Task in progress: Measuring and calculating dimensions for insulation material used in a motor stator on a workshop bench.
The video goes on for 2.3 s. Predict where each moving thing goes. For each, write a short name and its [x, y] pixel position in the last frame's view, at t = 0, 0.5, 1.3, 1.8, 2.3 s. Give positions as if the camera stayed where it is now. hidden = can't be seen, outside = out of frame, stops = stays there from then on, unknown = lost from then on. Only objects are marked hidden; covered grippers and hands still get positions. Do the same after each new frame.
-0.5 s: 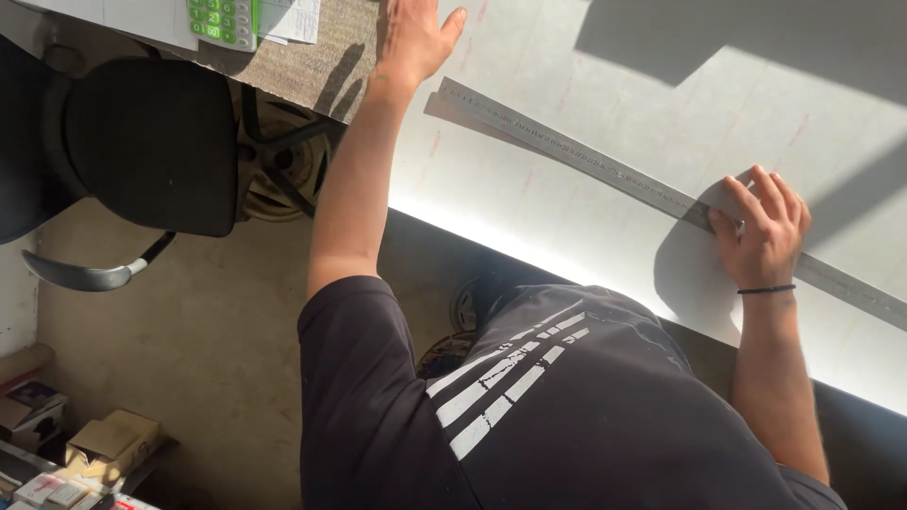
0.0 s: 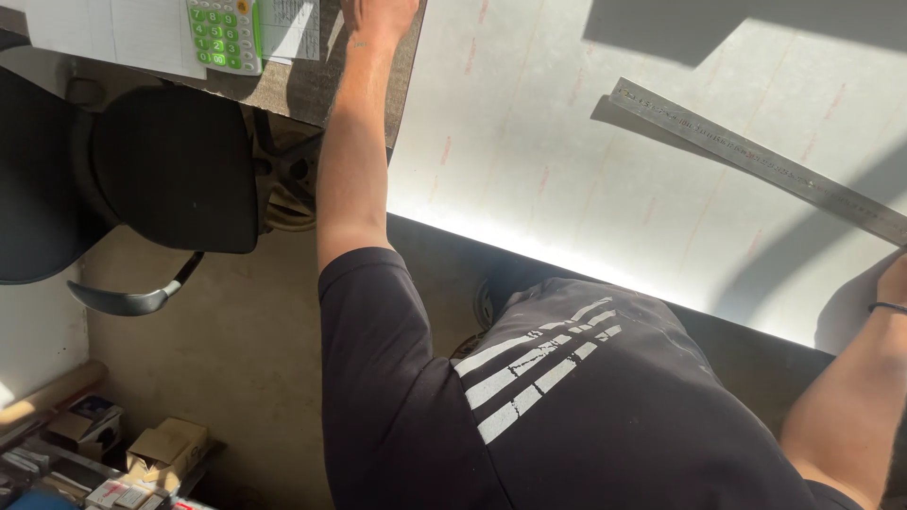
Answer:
long steel ruler: [753, 182] [784, 166] outside outside outside

